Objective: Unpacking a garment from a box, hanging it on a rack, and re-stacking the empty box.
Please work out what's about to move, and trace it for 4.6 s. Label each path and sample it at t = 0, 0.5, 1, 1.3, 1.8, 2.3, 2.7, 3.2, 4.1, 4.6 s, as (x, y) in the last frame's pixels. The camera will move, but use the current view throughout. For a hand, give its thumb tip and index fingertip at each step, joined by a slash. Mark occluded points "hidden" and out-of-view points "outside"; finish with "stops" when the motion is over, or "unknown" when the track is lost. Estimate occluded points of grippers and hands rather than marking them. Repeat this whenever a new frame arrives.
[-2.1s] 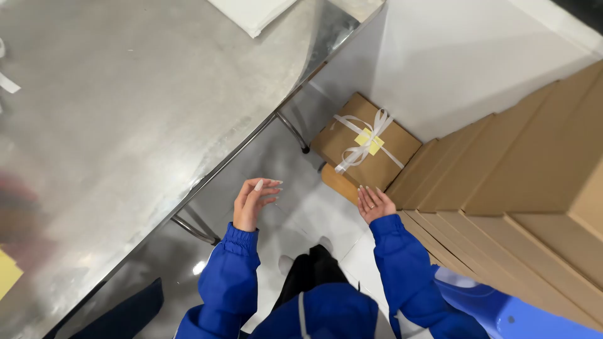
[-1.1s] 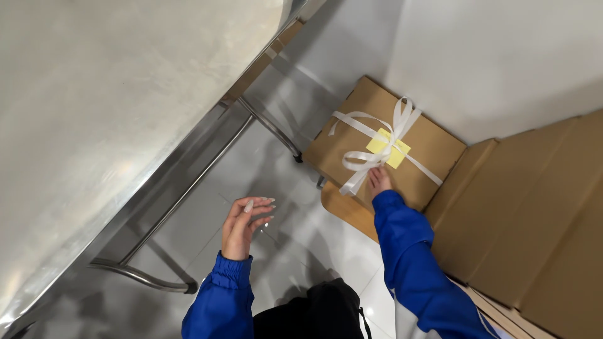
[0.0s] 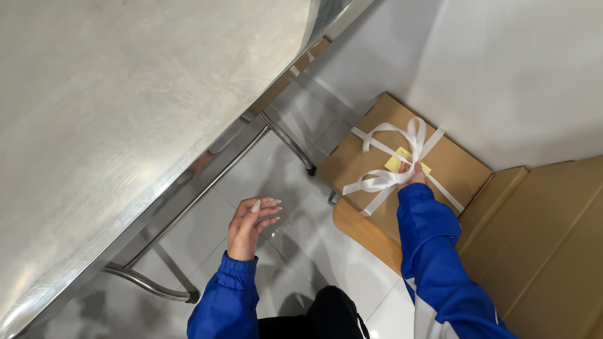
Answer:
brown cardboard box: (403, 168) (373, 181) (377, 289) outside hidden hidden hidden outside outside outside
white ribbon: (411, 163) (388, 174) (391, 280) outside hidden hidden outside outside outside outside
yellow sticky note with writing: (405, 163) (376, 174) (374, 285) outside hidden hidden hidden outside outside outside
left hand: (257, 205)/(267, 200) (263, 201)/(272, 198) (238, 290)/(215, 267) outside/(211, 320) unknown
right hand: (417, 162)/(411, 159) (390, 171)/(385, 169) (398, 268)/(390, 255) outside unknown

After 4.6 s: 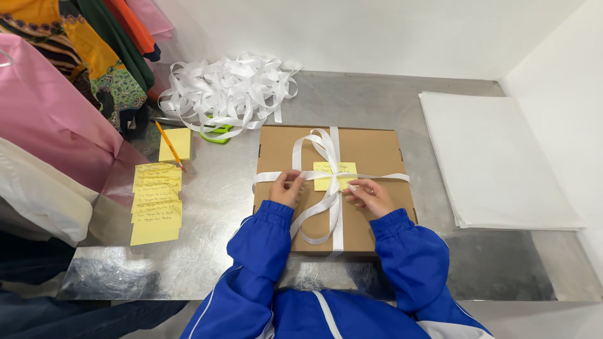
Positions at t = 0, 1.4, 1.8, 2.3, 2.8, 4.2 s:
yellow sticky note with writing: (334, 176) (336, 174) (335, 174) (278, 202) (183, 244) (156, 246)
left hand: (305, 175)/(303, 174) (320, 183)/(313, 188) (320, 180)/(317, 185) (259, 205)/(257, 208) (158, 253)/(159, 253) (306, 187)/(301, 184)
right hand: (350, 188)/(349, 183) (349, 186)/(350, 183) (350, 185)/(351, 181) (344, 187)/(344, 183) (296, 204)/(294, 201) (350, 191)/(350, 185)

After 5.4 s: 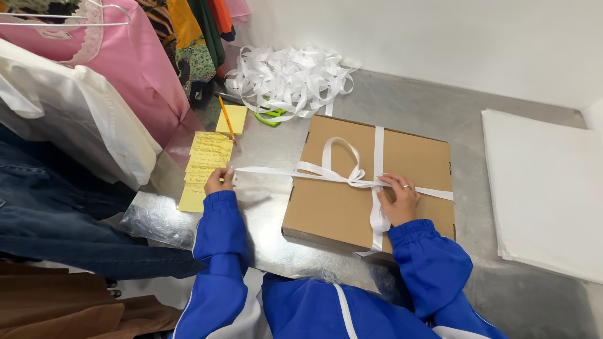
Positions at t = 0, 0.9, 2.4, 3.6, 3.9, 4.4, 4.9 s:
white ribbon: (356, 180) (348, 171) (350, 172) (355, 161) (340, 160) (356, 145) (369, 128)
left hand: (232, 168)/(231, 171) (344, 182)/(332, 174) (352, 180)/(352, 169) (343, 183)/(338, 154) (321, 166)/(305, 144) (350, 171)/(347, 171) (316, 142)/(309, 128)
right hand: (377, 190)/(379, 179) (355, 178)/(348, 171) (357, 181)/(358, 175) (371, 179)/(366, 162) (359, 175)/(361, 168) (440, 157)/(435, 156) (525, 172)/(523, 168)

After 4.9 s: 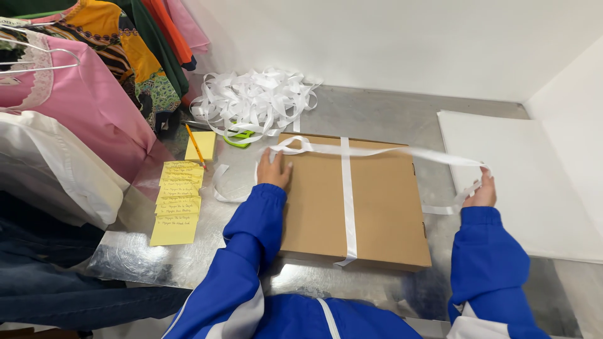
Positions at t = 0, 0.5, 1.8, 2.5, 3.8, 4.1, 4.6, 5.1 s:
brown cardboard box: (349, 200) (349, 200) (346, 189) (345, 190) (327, 186) (337, 173) (393, 141) (426, 152)
white ribbon: (330, 151) (353, 136) (353, 136) (365, 184) (432, 153) (304, 156) stops
left hand: (290, 163)/(282, 149) (296, 156)/(291, 146) (294, 158)/(275, 177) (301, 159)/(290, 164) (252, 160)/(258, 162) (262, 153)/(269, 155) (299, 156)/(305, 110) (349, 163)/(360, 117)
right hand: (486, 169)/(484, 165) (402, 174)/(406, 165) (397, 173)/(411, 174) (359, 196)/(354, 172) (433, 161)/(446, 160) (428, 142)/(415, 163) (467, 172)/(476, 134) (520, 188)/(507, 181)

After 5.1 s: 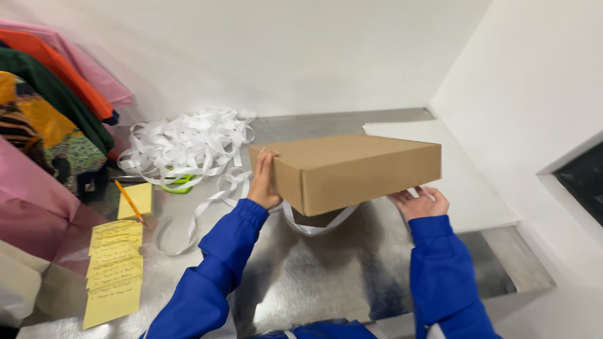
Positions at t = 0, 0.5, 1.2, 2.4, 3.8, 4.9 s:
brown cardboard box: (344, 172) (384, 191) (433, 193) (377, 173) (349, 175) (338, 179)
white ribbon: (236, 198) (236, 198) (271, 201) (235, 194) (226, 204) (229, 201)
left hand: (281, 196)/(279, 152) (321, 213)/(338, 184) (323, 243)/(322, 206) (299, 210)/(293, 177) (201, 186)/(202, 212) (243, 223)/(231, 198)
right hand: (423, 187)/(415, 183) (443, 195)/(432, 216) (481, 220)/(473, 229) (418, 187)/(411, 201) (384, 187)/(380, 200) (355, 199)/(367, 213)

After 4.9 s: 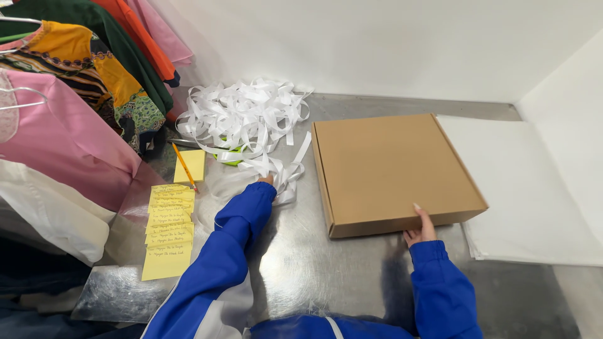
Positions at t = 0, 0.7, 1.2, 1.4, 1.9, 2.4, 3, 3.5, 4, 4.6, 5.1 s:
brown cardboard box: (394, 174) (391, 176) (391, 176) (391, 176) (391, 176) (390, 172) (360, 161) (366, 173) (391, 173) (400, 106) (400, 106)
white ribbon: (271, 176) (268, 132) (242, 45) (253, 87) hidden hidden hidden hidden hidden hidden hidden
left hand: (284, 202)/(275, 175) (279, 120)/(269, 115) (254, 58)/(242, 45) (265, 94)/(251, 86) (278, 109)/(271, 102) (302, 151)/(297, 147) (289, 184)/(277, 188) (284, 185)/(289, 196) (299, 141)/(299, 136) (321, 72)/(322, 53) (329, 141)/(327, 137)
right hand: (413, 203)/(421, 218) (406, 139)/(409, 129) (399, 130)/(399, 125) (390, 131)/(389, 127) (402, 165)/(404, 160) (436, 203)/(446, 222) (405, 199)/(399, 221) (431, 194)/(437, 202) (490, 131)/(491, 132) (481, 111)/(470, 109) (441, 138)/(438, 137)

